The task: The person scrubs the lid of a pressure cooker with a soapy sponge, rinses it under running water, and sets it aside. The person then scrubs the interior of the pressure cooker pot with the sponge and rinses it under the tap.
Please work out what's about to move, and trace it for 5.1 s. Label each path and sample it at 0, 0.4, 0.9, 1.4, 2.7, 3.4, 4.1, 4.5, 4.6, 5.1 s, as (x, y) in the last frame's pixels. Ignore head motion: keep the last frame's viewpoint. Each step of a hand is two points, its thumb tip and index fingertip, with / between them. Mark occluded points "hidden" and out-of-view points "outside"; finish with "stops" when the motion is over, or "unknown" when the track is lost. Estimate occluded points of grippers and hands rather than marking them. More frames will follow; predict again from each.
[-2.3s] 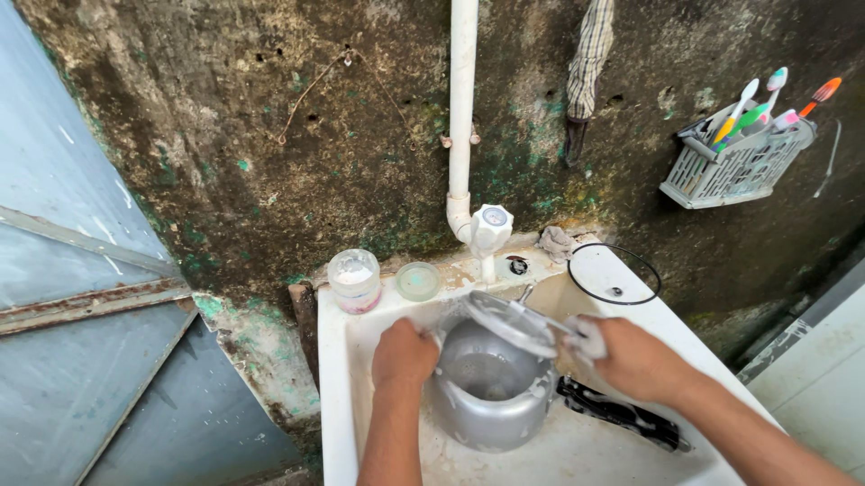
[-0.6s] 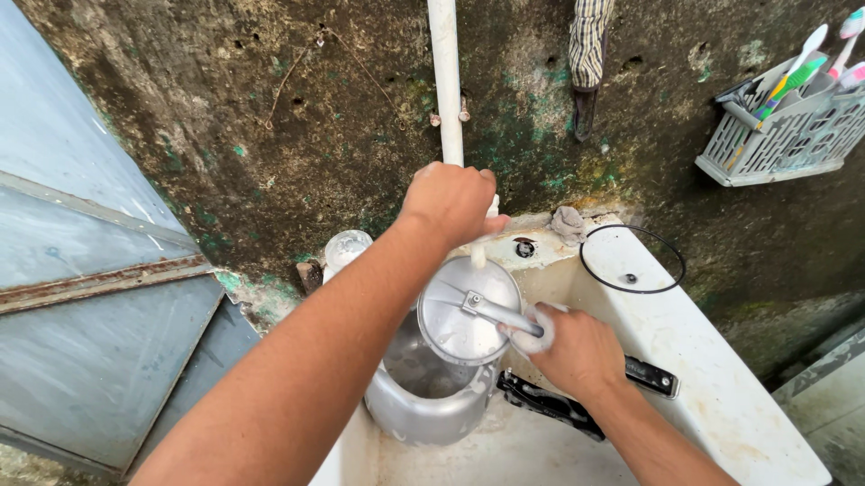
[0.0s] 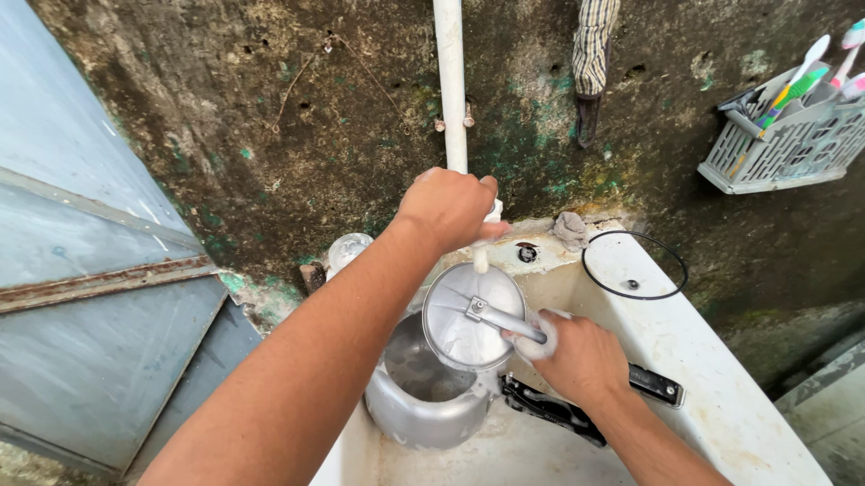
round metal pressure cooker lid with long handle: (474, 316) (472, 314) (471, 318) (472, 318) (478, 308) (475, 310) (491, 313) (513, 306) (501, 307) (478, 321)
left hand: (506, 233)/(468, 203) (503, 231)/(469, 202) (478, 225)/(436, 224) (502, 218)/(468, 207) (432, 226)/(432, 230) (433, 288)/(443, 297) (434, 292)/(462, 297) (459, 297)/(478, 305) (459, 298)/(482, 313) (448, 292)/(474, 306)
right hand: (509, 339)/(534, 332) (508, 338)/(532, 330) (506, 341)/(532, 330) (506, 340)/(532, 335) (514, 341)/(536, 331) (506, 339)/(529, 326) (498, 285)/(507, 284) (512, 296)/(517, 281) (509, 322)/(506, 298) (481, 368)/(467, 334)

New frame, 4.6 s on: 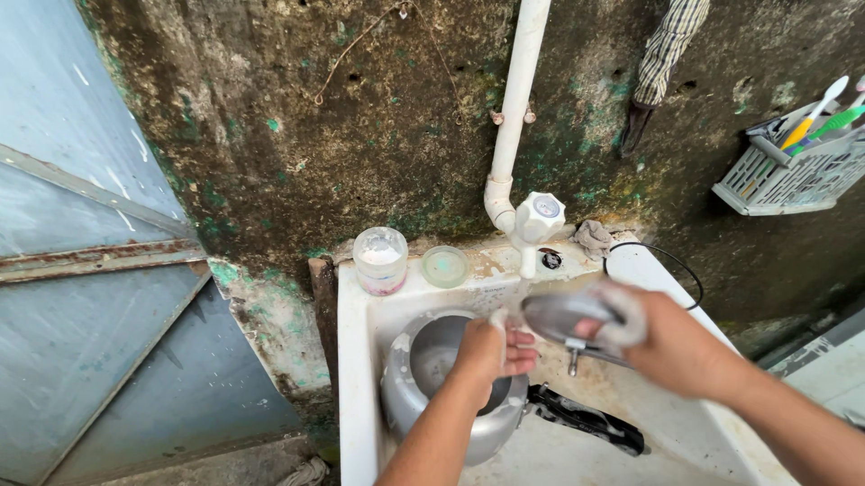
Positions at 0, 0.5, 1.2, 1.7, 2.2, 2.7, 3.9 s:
round metal pressure cooker lid with long handle: (570, 320) (530, 332) (541, 348) (528, 349) (526, 346) (529, 344) (521, 322)
left hand: (500, 306)/(520, 322) (493, 300)/(515, 315) (493, 312)/(508, 323) (483, 315)/(478, 306) (485, 324)/(478, 316) (483, 315)/(475, 302) (469, 294)/(471, 268)
right hand: (583, 336)/(574, 310) (544, 383)/(524, 346) (517, 334)/(510, 315) (520, 351)/(506, 324) (524, 344)/(502, 324) (583, 345)/(601, 361) (565, 368)/(599, 392)

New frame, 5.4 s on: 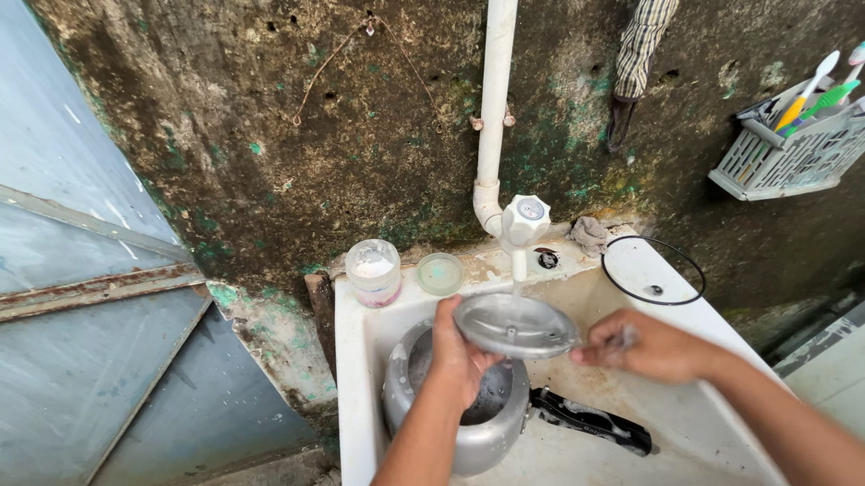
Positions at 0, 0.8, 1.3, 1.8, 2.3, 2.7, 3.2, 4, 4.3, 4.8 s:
left hand: (455, 295)/(489, 303) (472, 301)/(486, 313) (470, 305)/(488, 323) (468, 301)/(476, 323) (477, 302)/(480, 326) (481, 305)/(484, 322) (477, 309)/(477, 326) (482, 336)/(479, 322) (481, 339)/(474, 314) (473, 328)/(467, 313)
right hand: (572, 360)/(587, 373) (518, 347)/(515, 308) (494, 365)/(485, 306) (500, 384)/(495, 323) (501, 362)/(496, 305) (492, 389)/(491, 316) (537, 350)/(518, 325) (505, 355)/(490, 324) (515, 364)/(499, 332) (549, 333)/(542, 307)

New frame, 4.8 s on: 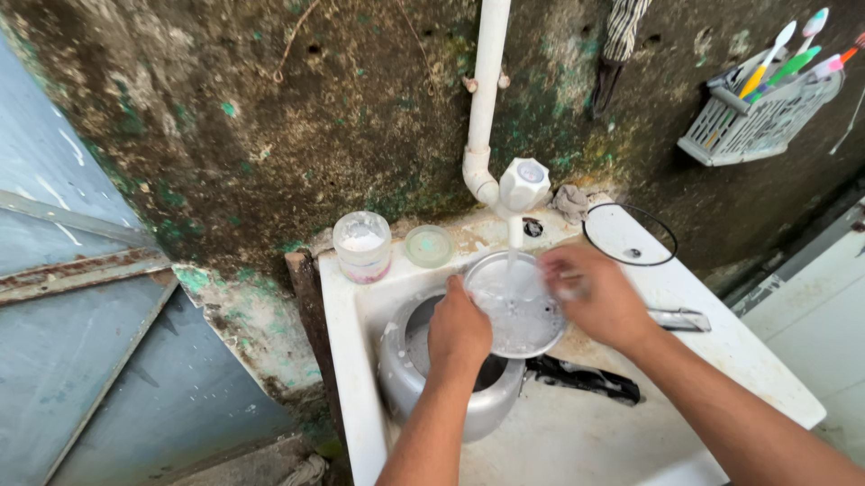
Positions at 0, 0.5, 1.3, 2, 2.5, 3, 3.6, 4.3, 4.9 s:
round metal pressure cooker lid with long handle: (514, 304) (518, 303) (523, 281) (548, 294) (547, 323) (544, 280) (548, 329) (514, 323) (512, 329)
left hand: (469, 298)/(461, 284) (465, 284)/(453, 268) (563, 315)/(563, 289) (493, 279)/(493, 287) (498, 298)/(502, 298) (467, 259)/(473, 269) (492, 281)/(510, 299) (454, 286)/(469, 291) (461, 292)/(476, 303)
right hand: (546, 296)/(537, 272) (570, 330)/(569, 341) (573, 321)/(579, 334) (601, 325)/(598, 339) (604, 336)/(610, 331) (596, 313)/(603, 322) (606, 321)/(646, 355) (494, 263)/(476, 261) (514, 314)/(492, 290)

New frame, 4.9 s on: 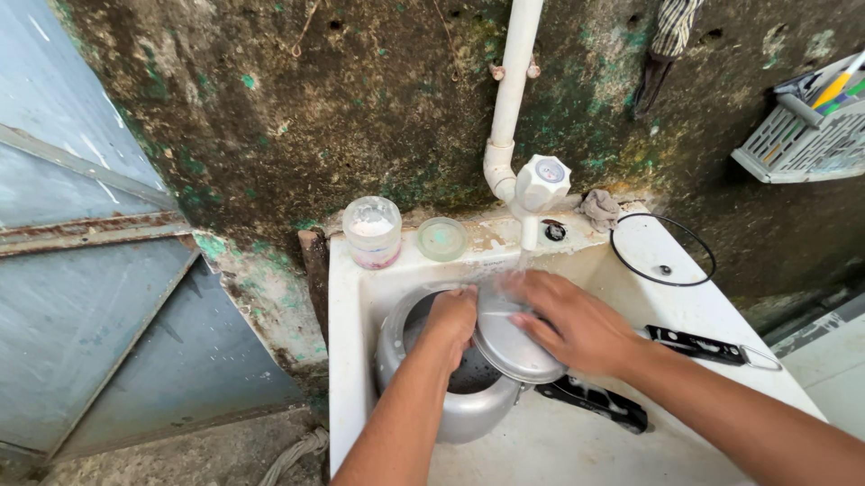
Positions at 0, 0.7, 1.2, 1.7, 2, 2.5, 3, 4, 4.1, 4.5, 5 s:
round metal pressure cooker lid with long handle: (519, 331) (547, 339) (547, 339) (547, 339) (547, 339) (547, 339) (547, 339) (527, 335) (527, 326) (518, 317) (519, 282)
left hand: (474, 285)/(489, 298) (497, 262)/(476, 257) (507, 249)/(524, 233) (501, 237)/(532, 230) (493, 228)/(510, 216) (510, 235)/(521, 212) (503, 205)/(522, 198) (480, 276)/(467, 297) (482, 266)/(476, 288) (467, 259)/(471, 285) (457, 258)/(492, 262)
right hand: (520, 316)/(500, 287) (504, 245)/(495, 243) (518, 242)/(510, 226) (540, 254)/(522, 246) (510, 281)/(536, 237) (557, 224)/(525, 225) (559, 247)/(528, 245) (566, 283)/(559, 282) (585, 327)/(600, 332) (569, 333)/(573, 331) (562, 303)/(566, 314)

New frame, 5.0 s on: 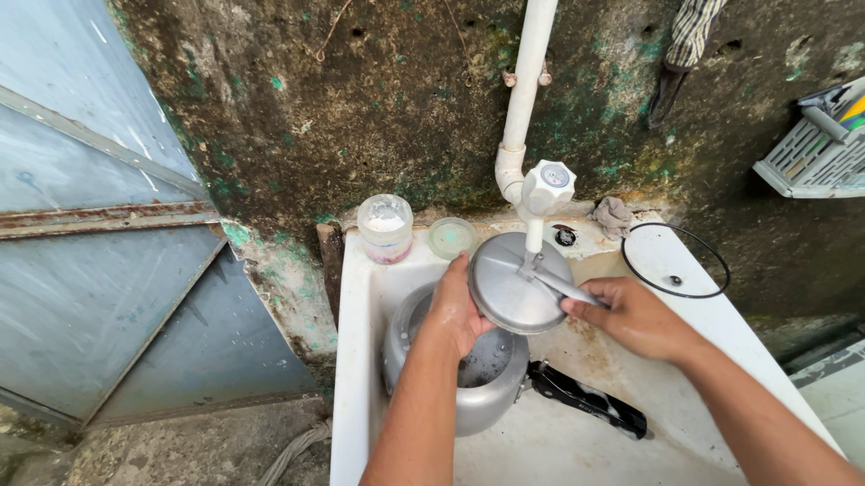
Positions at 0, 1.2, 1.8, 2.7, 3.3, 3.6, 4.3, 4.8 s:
round metal pressure cooker lid with long handle: (520, 283) (514, 284) (506, 285) (504, 291) (501, 299) (509, 296) (564, 328) (555, 296)
left hand: (463, 257)/(498, 263) (480, 255)/(490, 260) (474, 257)/(488, 263) (491, 256)/(484, 233) (498, 253)/(496, 275) (484, 245)/(486, 259) (488, 258)/(514, 282) (472, 261)/(483, 296)
right hand: (563, 307)/(568, 318) (539, 252)/(517, 249) (539, 254)/(523, 242) (549, 248)/(521, 241) (586, 262)/(567, 257) (567, 350)/(565, 366) (678, 378)/(648, 364) (653, 355)/(631, 325)

